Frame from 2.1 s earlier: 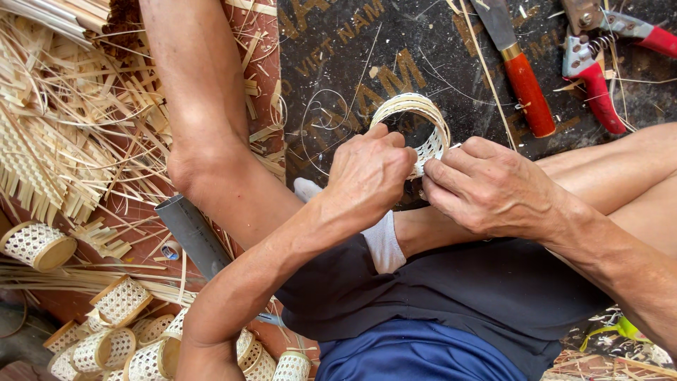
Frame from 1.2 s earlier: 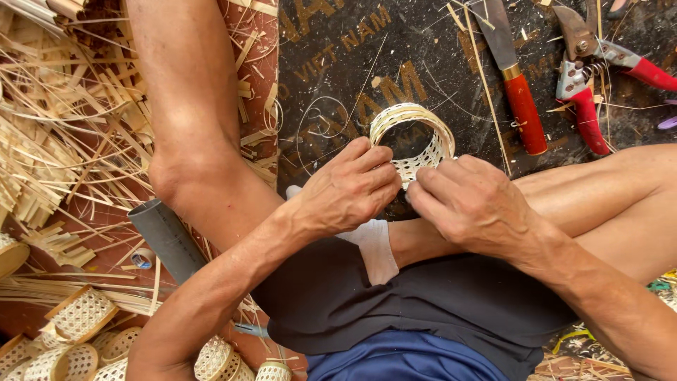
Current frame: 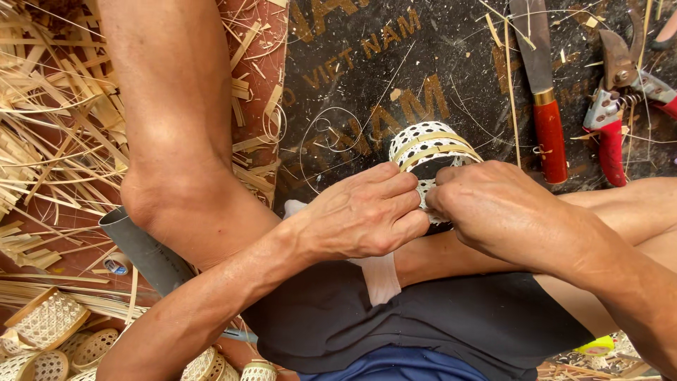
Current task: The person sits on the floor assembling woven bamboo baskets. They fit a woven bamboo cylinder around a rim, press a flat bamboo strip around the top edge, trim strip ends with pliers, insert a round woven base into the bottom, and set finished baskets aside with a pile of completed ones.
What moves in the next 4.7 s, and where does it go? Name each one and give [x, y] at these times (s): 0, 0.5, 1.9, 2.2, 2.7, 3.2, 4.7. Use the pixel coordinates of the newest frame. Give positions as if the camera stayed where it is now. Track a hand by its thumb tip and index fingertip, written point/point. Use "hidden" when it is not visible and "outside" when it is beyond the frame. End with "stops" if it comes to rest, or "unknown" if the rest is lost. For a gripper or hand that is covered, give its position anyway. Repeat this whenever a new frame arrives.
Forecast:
open-weave bamboo basket cylinder: [434, 164] [433, 167] [468, 360] [457, 365] outside [428, 376] [414, 366]
left hand: [410, 226]/[398, 224] [407, 230]/[398, 226] outside outside outside outside outside
right hand: [458, 210]/[448, 209] [450, 214]/[442, 209] outside/[453, 367] [496, 378]/[468, 350] outside/[467, 379] outside outside

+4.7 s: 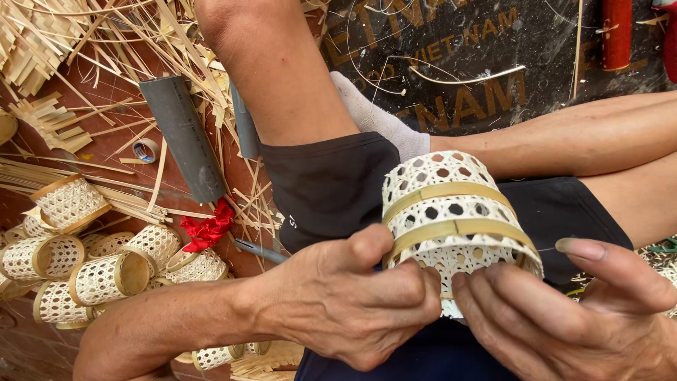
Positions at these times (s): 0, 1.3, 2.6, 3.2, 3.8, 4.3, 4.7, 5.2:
open-weave bamboo basket cylinder: [457, 226] [456, 229] [462, 229] [471, 250] [461, 194] [461, 103] [454, 85] [445, 122]
left hand: [391, 329]/[409, 288] [396, 304]/[426, 265] [376, 296]/[401, 279] [403, 305]/[415, 275] [425, 252]/[421, 246] [443, 92]/[442, 46] [433, 96]/[431, 58] [424, 165]/[412, 144]
right hand: [494, 291]/[468, 278] [504, 291]/[489, 294] [497, 319]/[477, 309] [503, 328]/[481, 302] [554, 191]/[551, 137] [493, 76]/[498, 67] [481, 76]/[487, 62] [466, 165]/[488, 141]

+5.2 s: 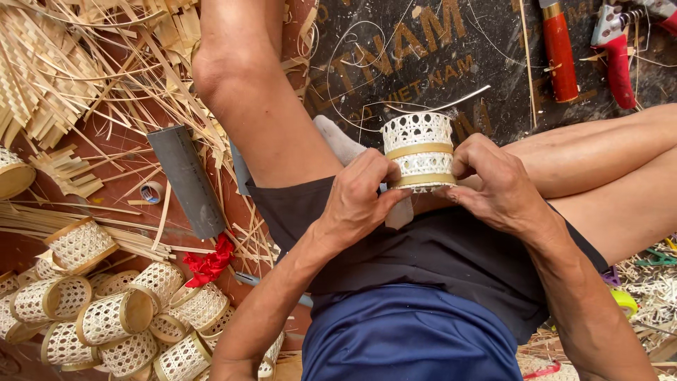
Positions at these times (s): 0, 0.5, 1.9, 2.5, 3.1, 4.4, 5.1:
open-weave bamboo basket cylinder: [420, 152] [422, 153] [459, 122] [462, 142] [404, 119] [451, 87] [447, 97]
left hand: [404, 192]/[391, 174] [414, 164]/[403, 145] [432, 131]/[425, 99] [430, 141]/[432, 117] [370, 126]/[368, 108] [419, 104]/[410, 77] [379, 98]/[382, 85]
right hand: [445, 190]/[461, 167] [436, 153]/[446, 135] [488, 115]/[506, 99] [496, 114]/[500, 109] [494, 40]/[498, 26] [497, 96]/[499, 80] outside

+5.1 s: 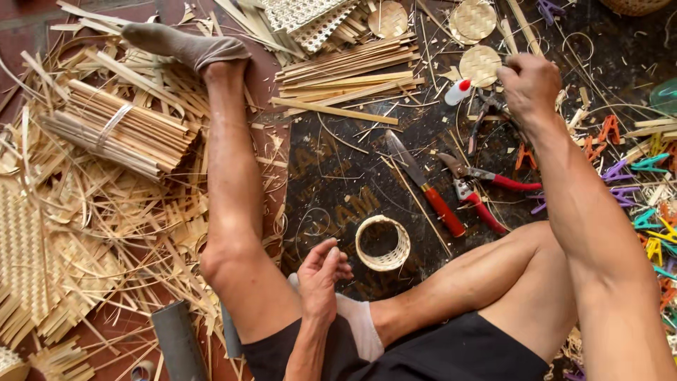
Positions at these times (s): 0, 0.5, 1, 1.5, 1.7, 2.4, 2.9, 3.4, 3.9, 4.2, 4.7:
round woven bamboo base: [480, 66] [436, 153] [392, 240] [391, 238] [391, 238] [386, 238] [386, 239] [380, 245] stops
left hand: [335, 252]/[336, 242] [341, 249]/[341, 238] [359, 236]/[359, 220] [363, 239]/[363, 224] [363, 240]/[362, 224] [376, 253]/[360, 223] [379, 248]/[359, 222] [381, 256]/[348, 228] [377, 255]/[344, 232] [379, 260]/[346, 231] [372, 265]/[349, 227]
right hand: [503, 65]/[503, 69] [486, 99]/[507, 90] [420, 247]/[422, 239] [415, 240]/[416, 233] [413, 240]/[414, 230] [400, 237]/[404, 220] [394, 237]/[398, 216] [387, 238]/[386, 216] [387, 252]/[399, 227] stops

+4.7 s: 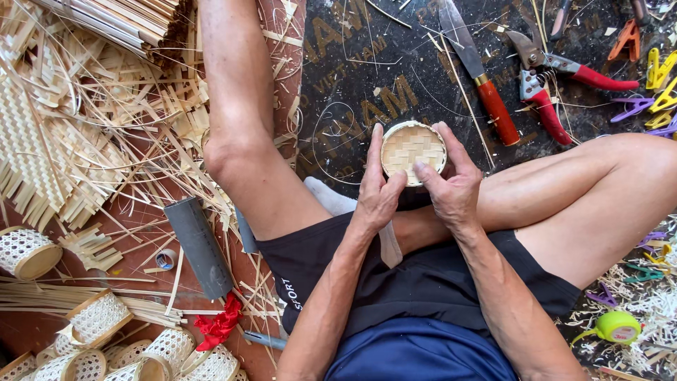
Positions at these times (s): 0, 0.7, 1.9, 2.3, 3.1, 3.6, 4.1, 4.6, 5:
open-weave bamboo basket cylinder: [414, 155] [413, 148] [432, 176] [429, 171] [420, 163] [410, 168] [402, 174] [405, 173] [412, 167]
round woven bamboo base: [414, 155] [413, 148] [437, 202] [445, 199] [428, 169] [410, 167] [400, 174] [404, 171] [412, 165]
left hand: [399, 173]/[376, 128] [395, 165]/[379, 123] [400, 237]/[388, 154] [393, 239]/[363, 139] [373, 155]/[375, 136] [393, 145]/[389, 136] [389, 146]/[387, 145] [391, 145]/[388, 147] [387, 180]/[375, 161]
right hand: [421, 163]/[440, 128] [441, 145]/[437, 123] [494, 197]/[482, 155] [483, 188]/[487, 155] [464, 155]/[465, 140] [432, 161]/[434, 150] [430, 167]/[431, 155] [427, 162]/[433, 158] [439, 178]/[447, 167]

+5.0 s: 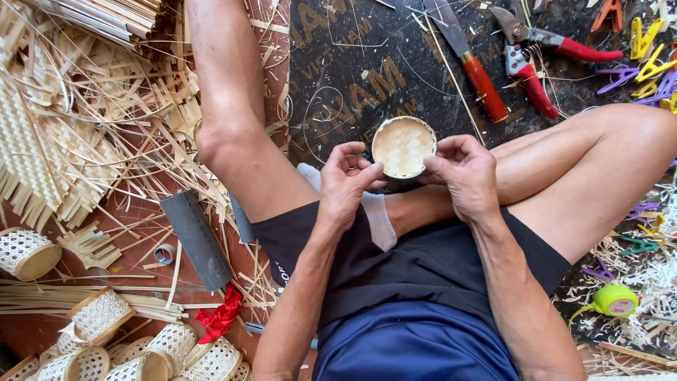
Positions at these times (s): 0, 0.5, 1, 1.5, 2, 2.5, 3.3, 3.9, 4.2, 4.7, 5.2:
open-weave bamboo basket cylinder: [404, 149] [404, 148] [387, 146] [367, 153] [366, 157] [375, 155] [357, 153] [358, 152] [360, 153] [352, 148] [344, 143]
round woven bamboo base: [404, 148] [404, 148] [387, 146] [365, 155] [363, 161] [372, 159] [353, 156] [354, 155] [357, 156] [347, 150] [337, 144]
left hand: [380, 163]/[367, 146] [383, 166]/[375, 153] [347, 164]/[348, 156] [337, 169]/[340, 163] [336, 172]/[339, 165] [342, 169]/[346, 163] [329, 166]/[330, 160] [330, 167]/[332, 159] [332, 167]/[334, 160] [323, 166]/[321, 163] [314, 160]/[310, 154]
right hand: [430, 159]/[438, 148] [426, 159]/[434, 152] [462, 136]/[459, 134] [600, 21]/[592, 33] outside outside outside outside outside outside [530, 184]/[550, 164]

